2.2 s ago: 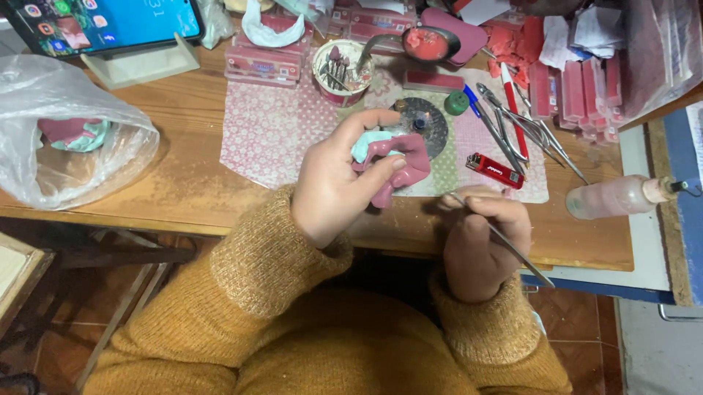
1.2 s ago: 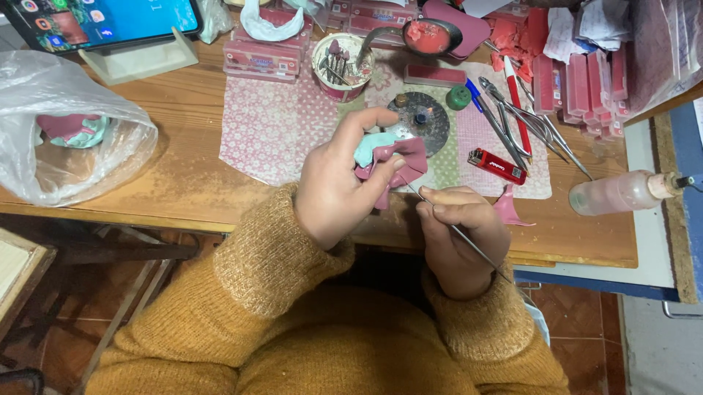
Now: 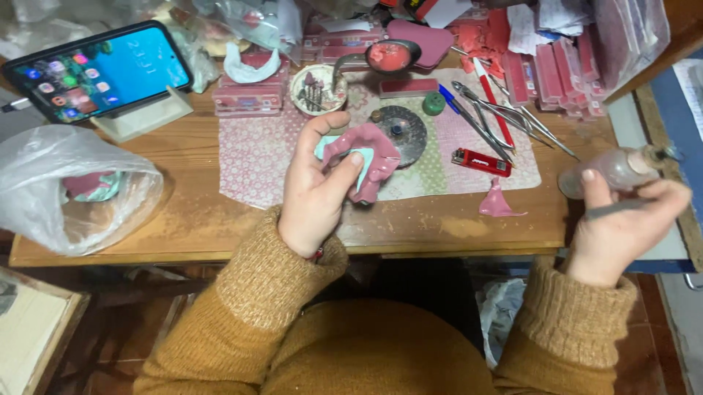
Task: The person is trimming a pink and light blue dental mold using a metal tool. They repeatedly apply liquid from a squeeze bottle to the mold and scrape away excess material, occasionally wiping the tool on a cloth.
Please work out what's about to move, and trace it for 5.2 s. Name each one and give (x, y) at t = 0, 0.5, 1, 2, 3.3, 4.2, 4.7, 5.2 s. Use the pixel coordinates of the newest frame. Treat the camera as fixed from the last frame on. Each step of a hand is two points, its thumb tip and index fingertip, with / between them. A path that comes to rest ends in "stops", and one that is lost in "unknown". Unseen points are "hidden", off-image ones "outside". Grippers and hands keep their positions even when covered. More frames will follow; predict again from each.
pink and light blue dental mold: (359, 155) (354, 155) (359, 155) (364, 166) (355, 166) (356, 167) (350, 166) (350, 166)
metal wax knife: (626, 205) (432, 237) (444, 237) (576, 249) (429, 243) stops
translucent squeeze bottle with nozzle: (611, 171) (394, 218) (410, 215) (591, 170) stops
left hand: (358, 160)/(345, 120) (346, 158)/(334, 116) (350, 163)/(339, 118) (368, 169)/(353, 127) (357, 168)/(339, 124) (360, 168)/(340, 124) (358, 165)/(340, 122) (357, 164)/(341, 120)
right hand: (586, 186)/(636, 197) (378, 238)/(424, 221) (395, 235)/(436, 225) (613, 250)/(557, 219) (389, 214)/(407, 217) (387, 223)/(407, 222) (390, 224)/(411, 226) (393, 227)/(415, 227)

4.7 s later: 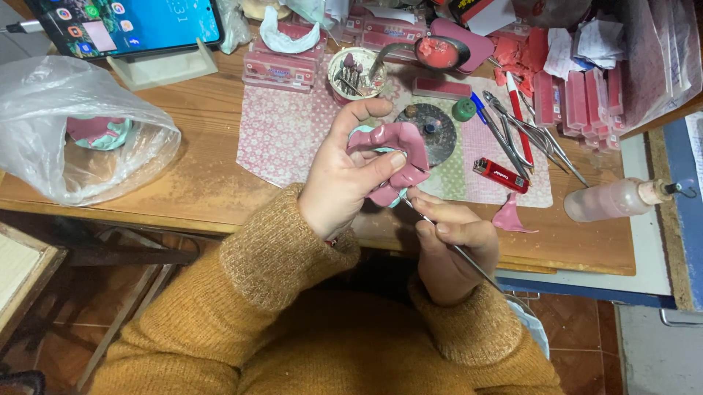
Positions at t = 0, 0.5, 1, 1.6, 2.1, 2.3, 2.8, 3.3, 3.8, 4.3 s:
pink and light blue dental mold: (390, 157) (389, 156) (411, 136) (442, 192) (423, 201) (421, 193) (427, 193) (444, 195) (448, 199) (439, 206)
metal wax knife: (458, 248) (460, 249) (498, 213) (498, 201) (481, 206) (551, 237) (627, 232) (509, 241) (514, 249) (630, 238)
translucent squeeze bottle with nozzle: (614, 200) (614, 200) (614, 200) (614, 200) (614, 200) (614, 200) (621, 197) (474, 208) (480, 215) (622, 201)
left hand: (400, 157)/(386, 108) (399, 155)/(388, 106) (405, 154)/(402, 92) (431, 192)/(431, 136) (424, 195)/(431, 152) (421, 191)/(430, 148) (421, 183)/(428, 140) (436, 181)/(437, 131) (439, 185)/(439, 132) (442, 193)/(460, 180)
right hand: (421, 223)/(446, 228) (425, 226)/(450, 230) (460, 207)/(491, 191) (460, 186)/(499, 183) (448, 196)/(477, 196) (523, 206)/(548, 219) (588, 212)/(633, 231) (448, 220)/(504, 228) (458, 228)/(508, 241) (596, 207)/(643, 231)

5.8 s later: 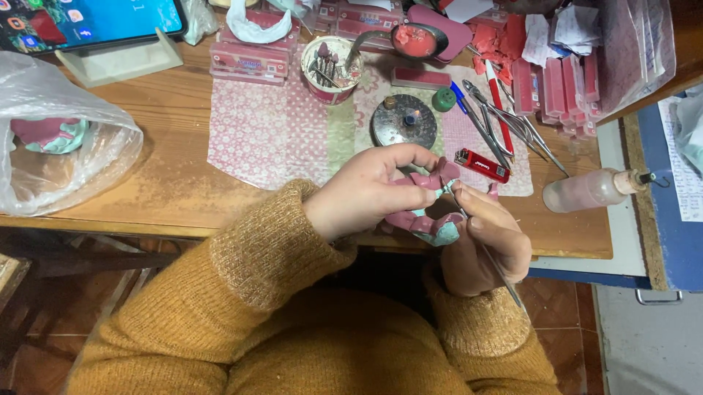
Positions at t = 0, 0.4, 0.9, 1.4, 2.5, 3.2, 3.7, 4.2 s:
pink and light blue dental mold: (428, 202) (426, 203) (429, 206) (430, 202) (426, 182) (450, 165) (456, 177) (415, 197)
metal wax knife: (488, 251) (480, 246) (485, 256) (483, 259) (633, 247) (484, 246) (489, 248) (629, 236)
translucent squeeze bottle with nozzle: (592, 189) (592, 189) (592, 189) (592, 189) (592, 189) (460, 215) (466, 214) (629, 201)
left hand: (430, 195)/(445, 170) (429, 197)/(444, 170) (432, 199)/(450, 171) (435, 199)/(450, 170) (422, 183)/(436, 137) (415, 182)/(441, 112) (419, 192)/(460, 115) (424, 195)/(442, 165)
right hand: (450, 219)/(481, 224) (450, 220)/(475, 223) (456, 226)/(477, 229) (452, 229)/(479, 229) (615, 201)/(656, 224) (427, 224)/(487, 225) (435, 222)/(490, 229) (599, 210)/(643, 227)

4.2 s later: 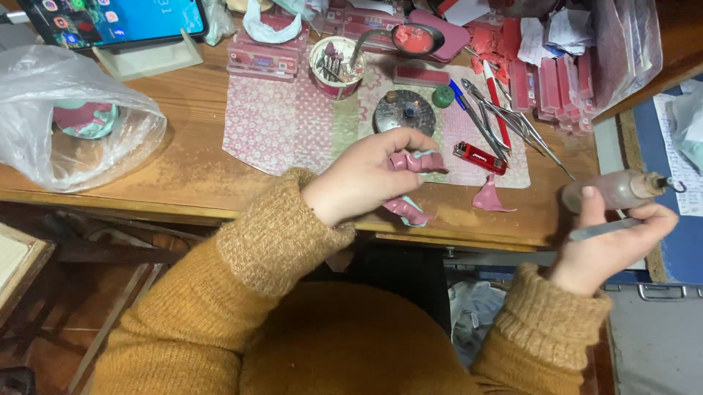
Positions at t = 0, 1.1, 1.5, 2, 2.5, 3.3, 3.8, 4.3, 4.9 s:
pink and light blue dental mold: (413, 181) (413, 171) (414, 153) (417, 152) (421, 152) (419, 158) (417, 159) (416, 171) (409, 183)
metal wax knife: (615, 226) (477, 235) (441, 216) (445, 210) (443, 205) (441, 214) (443, 216) (465, 231) (464, 208)
left hand: (420, 179)/(437, 152) (417, 168)/(418, 138) (415, 156)/(412, 135) (410, 159)/(408, 139) (409, 163)/(410, 135) (411, 163)/(410, 146) (414, 167)/(411, 142) (419, 167)/(419, 139) (421, 170)/(429, 157)
right hand: (586, 202)/(627, 216) (448, 204)/(459, 185) (420, 179)/(434, 188) (420, 174)/(435, 180) (420, 169)/(434, 182) (423, 179)/(435, 193) (426, 185)/(436, 193) (446, 193)/(460, 198) (433, 168)/(464, 190)

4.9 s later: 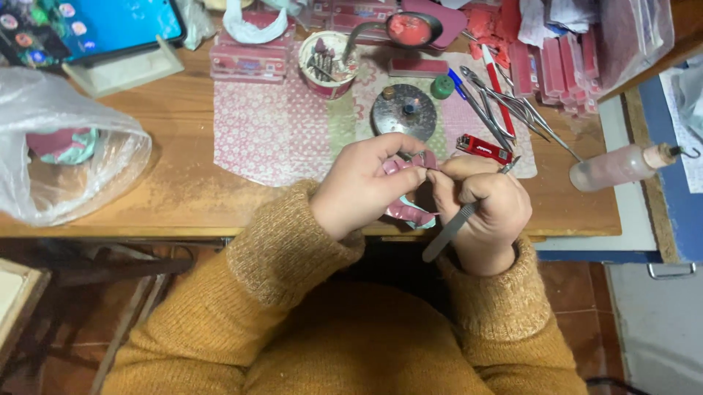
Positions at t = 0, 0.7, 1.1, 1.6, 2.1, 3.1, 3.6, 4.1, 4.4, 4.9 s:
pink and light blue dental mold: (409, 187) (413, 197) (418, 201) (418, 199) (417, 197) (415, 197) (410, 195) (410, 191) stops
metal wax knife: (468, 212) (581, 234) (572, 258) (506, 233) (516, 242) (489, 231) (480, 229) (483, 236) (472, 236) (471, 241)
small pink wax scrap: (428, 161) (555, 201) (540, 194) stops
left hand: (420, 173)/(428, 158) (429, 199)/(439, 177) (430, 216)/(441, 184) (425, 208)/(438, 183) (425, 208)/(434, 180) (427, 206)/(431, 184) (419, 204)/(423, 181) (418, 201)/(422, 177) (418, 198)/(421, 176) (417, 194)/(418, 175)
right hand: (432, 170)/(466, 193) (559, 207)/(584, 232) (548, 228)/(545, 212) (469, 216)/(476, 199) (479, 215)/(473, 188) (452, 217)/(474, 217) (443, 212)/(463, 214) (441, 210)/(459, 214) stops

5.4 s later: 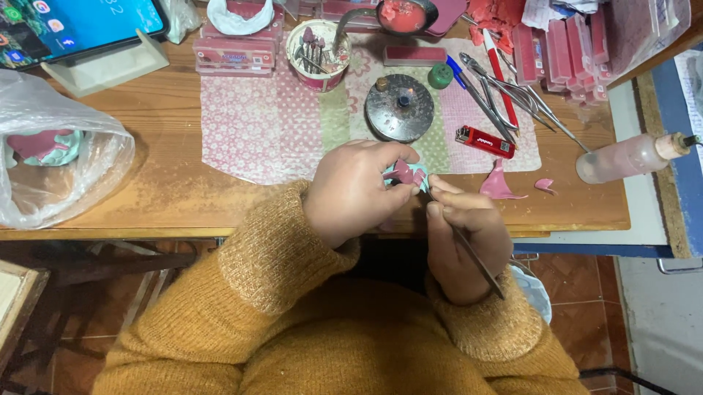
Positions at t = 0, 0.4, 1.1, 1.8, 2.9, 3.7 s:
pink and light blue dental mold: (404, 178) (404, 178) (408, 187) (405, 199) (349, 169) (347, 166)
metal wax knife: (464, 239) (448, 243) (505, 225) (489, 226) (438, 229) (487, 226)
left hand: (414, 184)/(411, 161) (414, 184)/(411, 162) (416, 201)/(426, 167) (411, 217)/(426, 186) (365, 161)/(369, 127) (363, 166)/(368, 132)
right hand: (433, 206)/(449, 210) (425, 205)/(433, 208) (460, 201)/(483, 202) (446, 216)/(470, 217) (414, 210)/(434, 193) (454, 241)/(483, 213)

